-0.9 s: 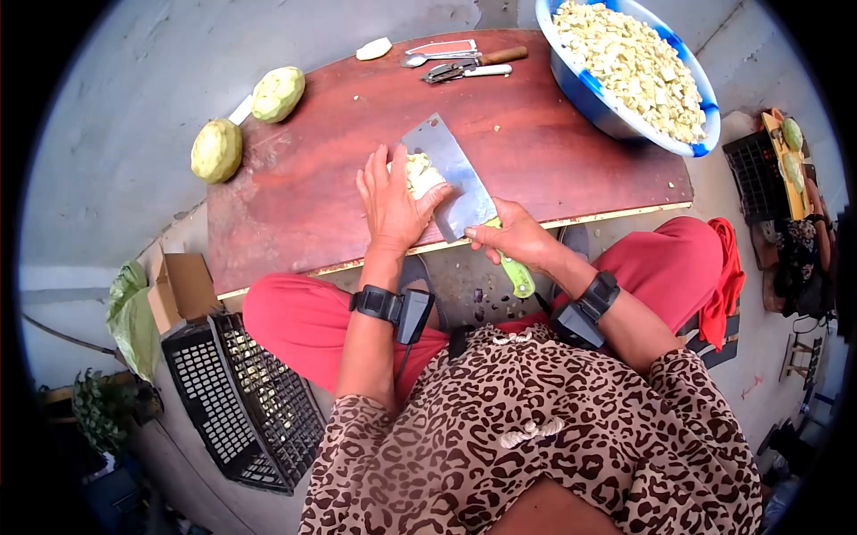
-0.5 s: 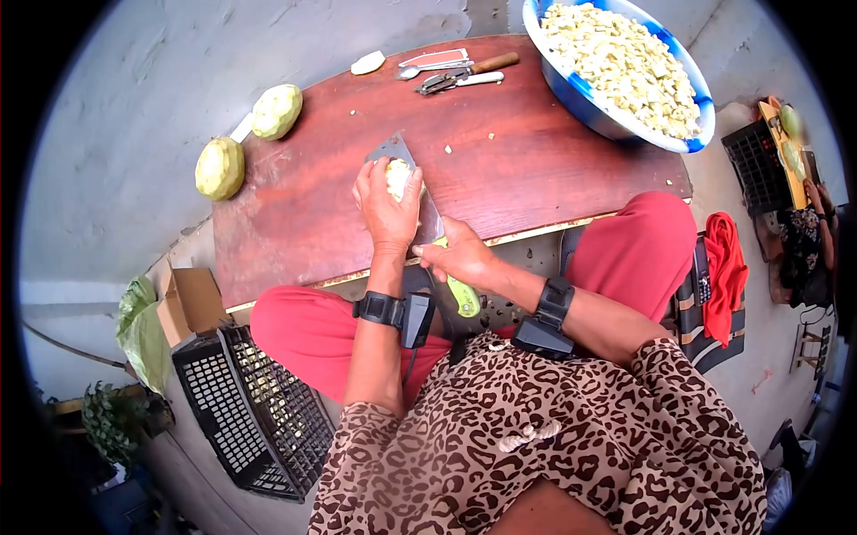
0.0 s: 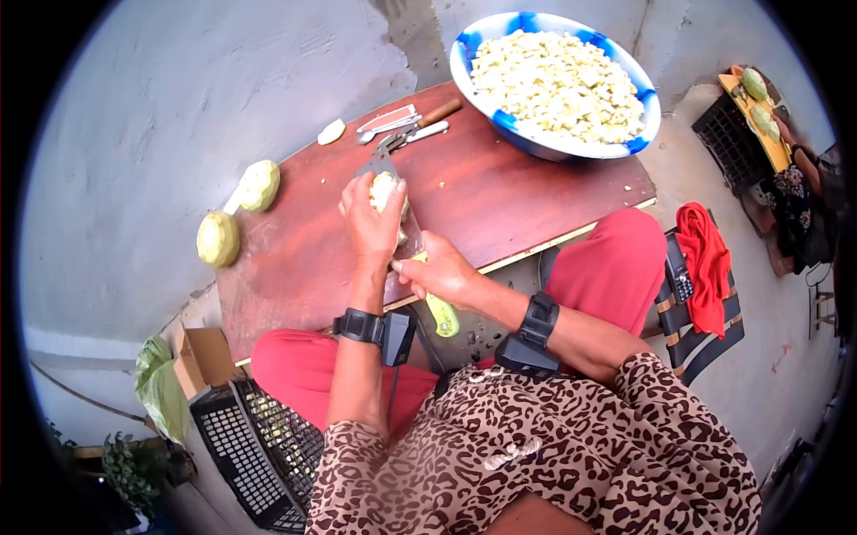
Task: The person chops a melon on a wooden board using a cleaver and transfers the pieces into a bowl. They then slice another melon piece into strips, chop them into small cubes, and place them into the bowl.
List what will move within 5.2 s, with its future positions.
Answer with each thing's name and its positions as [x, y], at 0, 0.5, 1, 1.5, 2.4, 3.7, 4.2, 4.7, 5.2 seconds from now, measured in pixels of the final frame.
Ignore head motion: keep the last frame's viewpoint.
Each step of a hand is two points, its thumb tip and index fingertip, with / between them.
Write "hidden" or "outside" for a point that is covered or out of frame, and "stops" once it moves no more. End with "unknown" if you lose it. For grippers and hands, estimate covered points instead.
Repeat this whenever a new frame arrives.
cleaver with green handle: [408, 238] [532, 73] [563, 75] [565, 67] [546, 77] [568, 72] [585, 65] [492, 99] [430, 210]
handful of chopped melon pieces: [384, 193] [510, 24] [545, 31] hidden hidden hidden hidden hidden hidden
left hand: [401, 187]/[370, 176] [529, 19]/[490, 7] [561, 53]/[550, 20] [560, 62]/[555, 28] [387, 167]/[385, 172] [370, 144]/[370, 140] [476, 96]/[475, 98] [347, 133]/[402, 111] [329, 197]/[358, 188]
right hand: [396, 265]/[399, 255] [515, 98]/[509, 93] [559, 102]/[569, 98] [559, 97]/[566, 94] [542, 92]/[538, 90] [559, 91]/[555, 88] [576, 80]/[575, 77] [497, 133]/[503, 125] [459, 238]/[459, 228]

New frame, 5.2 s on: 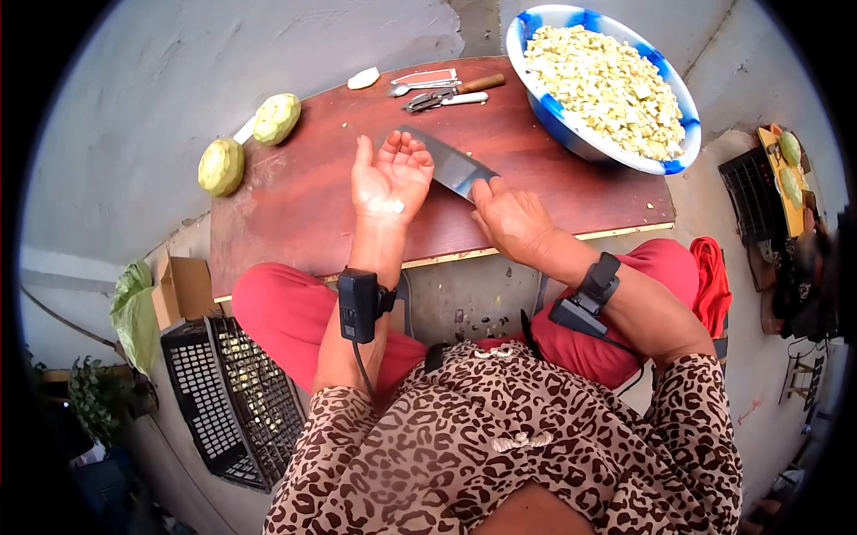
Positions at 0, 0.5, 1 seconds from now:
cleaver with green handle: [462, 174] [428, 200] [420, 179]
left hand: [359, 138]/[394, 135] [348, 174]/[376, 173] [370, 169]/[394, 174]
right hand: [485, 210]/[488, 199] [437, 238]/[438, 205] [429, 220]/[418, 202]

